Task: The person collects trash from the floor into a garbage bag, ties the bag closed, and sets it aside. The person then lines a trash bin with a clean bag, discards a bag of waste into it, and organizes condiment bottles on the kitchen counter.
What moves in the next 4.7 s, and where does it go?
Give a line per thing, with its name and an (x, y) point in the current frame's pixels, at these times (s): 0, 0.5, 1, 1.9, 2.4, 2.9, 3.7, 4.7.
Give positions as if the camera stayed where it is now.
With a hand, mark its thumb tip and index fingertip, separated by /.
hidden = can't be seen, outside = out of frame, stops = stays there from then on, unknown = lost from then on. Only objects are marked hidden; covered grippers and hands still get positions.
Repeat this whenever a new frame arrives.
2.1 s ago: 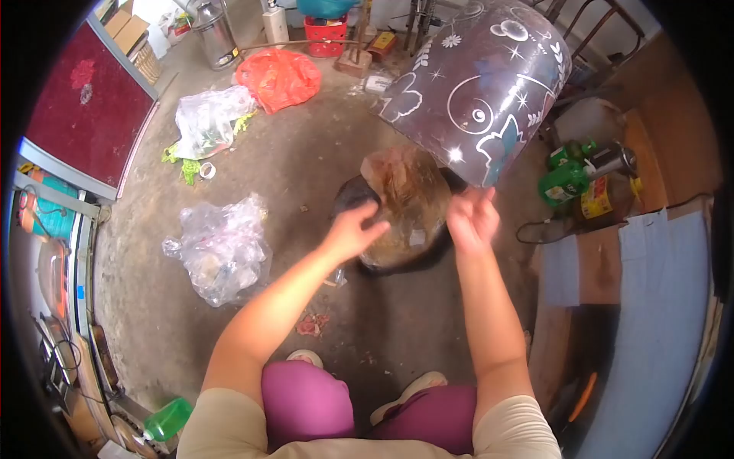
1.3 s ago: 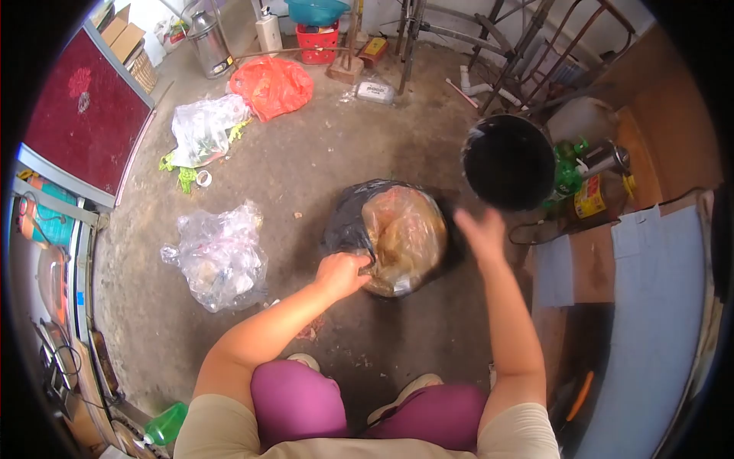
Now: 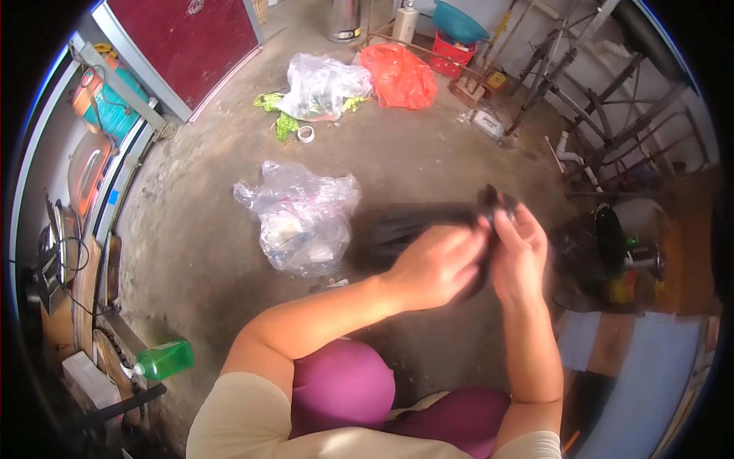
black garbage bag: (419, 233) (412, 229) (419, 226) (492, 258) (480, 248) (481, 255) (232, 106) (230, 95)
crumpled clear plastic bags: (300, 216) (300, 221) (312, 213) (463, 210) (401, 234) (374, 244) stops
left hand: (471, 268)/(486, 233) (309, 263)/(315, 247) (340, 233)/(347, 218) (461, 224)/(456, 218) (456, 239)/(455, 232) (463, 238)/(469, 226) (213, 100)/(232, 81) (223, 101)/(213, 98)
right hand: (500, 209)/(498, 198) (474, 210)/(479, 187) (476, 228)/(482, 202) (550, 245)/(549, 249) (503, 286)/(494, 276) (501, 266)/(495, 250) (251, 56)/(259, 52) (314, 122)/(305, 100)

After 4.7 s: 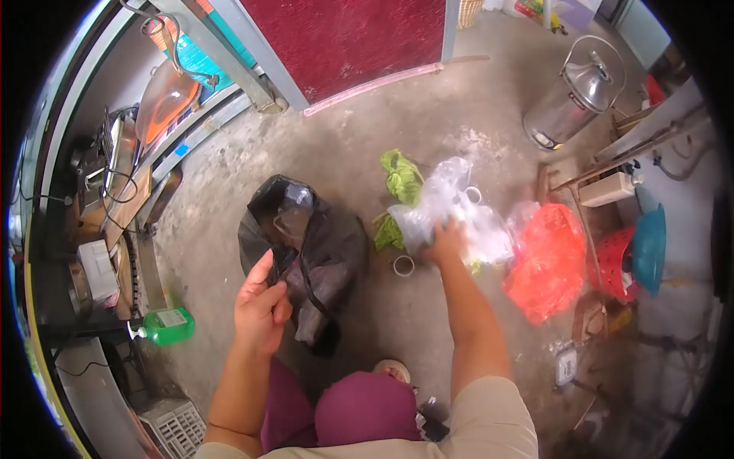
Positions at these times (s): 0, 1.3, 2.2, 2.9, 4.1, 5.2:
black garbage bag: (303, 258) (282, 270) (299, 292) (298, 259) stops
white plastic bag: (456, 216) (425, 223) (247, 243) (324, 288) stops
large lettuce leaf: (401, 176) (373, 210) (217, 285) hidden hidden hidden
small lettuce leaf: (388, 233) (418, 272) (401, 238) (401, 238) hidden hidden
white tape roll: (404, 265) (404, 265) (404, 265) (404, 265) (377, 263) hidden
left hand: (282, 286)/(276, 249) (246, 297)/(239, 260) (201, 300)/(194, 267) (301, 254)/(306, 235) (295, 252)/(300, 238) (308, 270)/(302, 246)
right hand: (424, 257)/(436, 216) (411, 246)/(421, 223) (243, 284)/(244, 244) (406, 234)/(415, 208) (381, 268)/(377, 255) (507, 255)/(547, 241)

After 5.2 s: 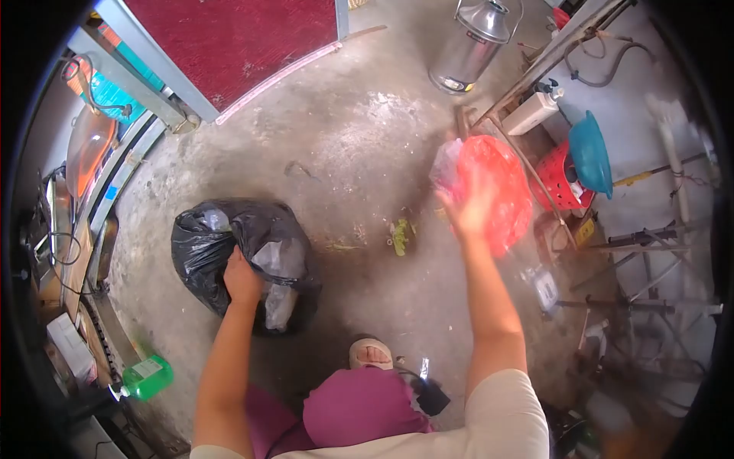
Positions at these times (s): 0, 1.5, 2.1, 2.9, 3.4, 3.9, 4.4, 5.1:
black garbage bag: (243, 262) (244, 264) (242, 261) (249, 273) (244, 263) (241, 265) (238, 270) (216, 278)
red plastic bag: (491, 193) (472, 214) (504, 237) (299, 147) (356, 224) (342, 269) (345, 263) (222, 250)
left hand: (252, 268)/(239, 245) (250, 267)/(238, 240) (247, 263)/(240, 243) (254, 278)/(252, 265) (248, 272)/(245, 257) (239, 269)/(238, 247) (230, 268)/(232, 247) (184, 294)/(179, 273)
right hand: (442, 192)/(477, 166) (462, 213)/(470, 211) (499, 252)/(513, 245) (302, 169)/(312, 144) (364, 252)/(360, 236) (324, 314)/(326, 279) (336, 278)/(331, 263) (211, 275)/(210, 263)

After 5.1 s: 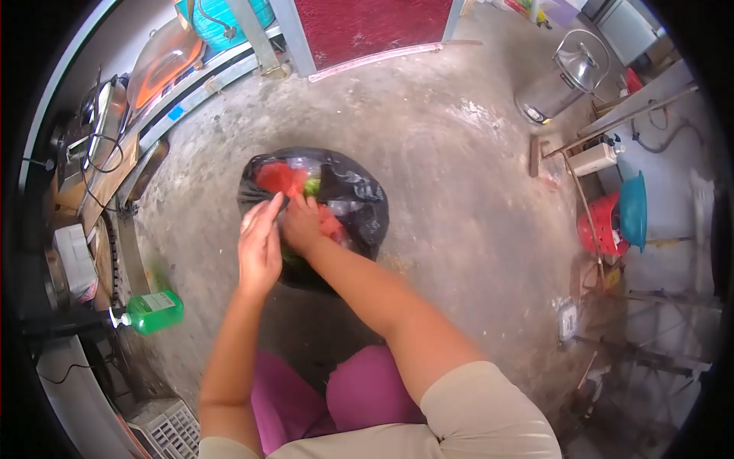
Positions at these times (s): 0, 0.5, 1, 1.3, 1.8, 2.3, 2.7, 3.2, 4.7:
black garbage bag: (321, 215) (317, 215) (321, 223) (350, 227) (340, 252) (311, 249) (229, 294) (263, 276) (263, 302)
red plastic bag: (300, 197) (267, 280) stops
left hand: (273, 222)/(279, 197) (307, 210)/(312, 188) (273, 199)/(274, 180) (216, 255)/(182, 219) (322, 295)/(309, 272) (255, 294)/(254, 289) (192, 318)/(196, 323) (214, 276)/(220, 279) (218, 299)/(224, 309)
right hand: (282, 218)/(284, 206) (354, 238)/(359, 213) (332, 226)/(336, 216) (236, 252)/(236, 239) (331, 300)/(318, 282) (254, 299)/(248, 300) (312, 189)/(303, 170) (321, 194)/(307, 183) (354, 341)/(349, 326)

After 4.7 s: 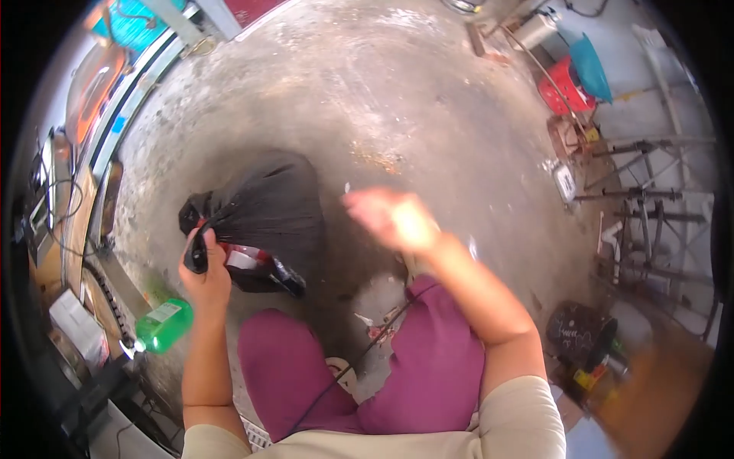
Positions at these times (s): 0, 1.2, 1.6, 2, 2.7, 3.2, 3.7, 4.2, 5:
black garbage bag: (258, 218) (285, 217) (287, 218) (287, 216) (290, 218) (290, 218) (290, 218) (290, 218) (286, 212)
small clear wrapper: (473, 247) (473, 247) (473, 247) (473, 247) (473, 247) (473, 247) (366, 281) (352, 289) hidden
reddish food scraps: (381, 334) (381, 334) (381, 334) (381, 334) (381, 334) (378, 333) (362, 305) (348, 304) (367, 293)
left hand: (209, 229)/(219, 242) (290, 211)/(287, 202) (289, 204)/(290, 197) (289, 205)/(284, 201) (291, 204)/(283, 201) (271, 320)/(242, 323) (347, 306)/(343, 282) (337, 305)/(334, 284) (290, 283)/(272, 267)
right hand: (368, 219)/(357, 206) outside (492, 447)/(490, 439) (479, 255)/(490, 235) (487, 308)/(494, 313) (379, 337)/(399, 309) (359, 320)/(381, 283) (345, 303)/(338, 285) (340, 295)/(335, 287)

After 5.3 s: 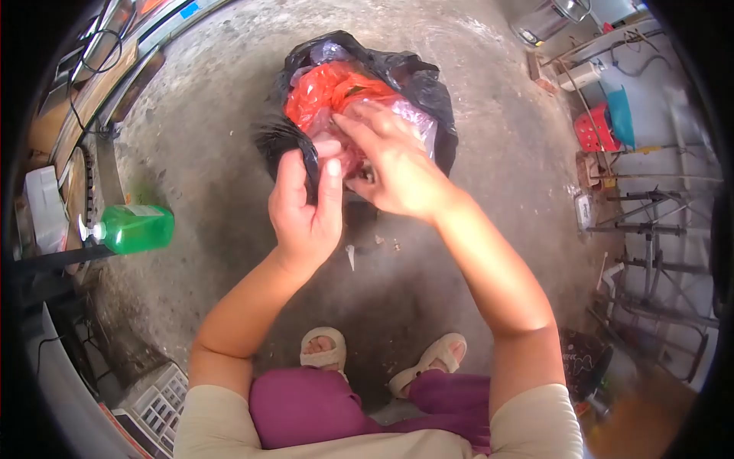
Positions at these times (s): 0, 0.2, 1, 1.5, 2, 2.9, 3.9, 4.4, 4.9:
black garbage bag: (358, 115) (358, 112) (357, 122) (358, 120) (360, 115) (341, 168) (357, 226) (364, 219) (357, 226)
small white scrap: (350, 256) (350, 256) (350, 256) (350, 256) (371, 208) hidden hidden hidden hidden
left hand: (332, 162)/(329, 151) (332, 158)/(328, 148) (325, 175)/(320, 158) (324, 178)/(319, 162) (309, 177)/(303, 169) (384, 217)/(377, 158) (375, 213)/(378, 234) (376, 256)/(369, 261) (327, 281)/(311, 290)
right hand: (357, 167)/(352, 115) (381, 170)/(388, 145) (357, 250)/(367, 216) (357, 270)/(365, 240) (376, 220)/(382, 206) (392, 234)/(386, 213) (397, 244)/(415, 236) (375, 221)/(378, 225) (417, 197)/(427, 207)

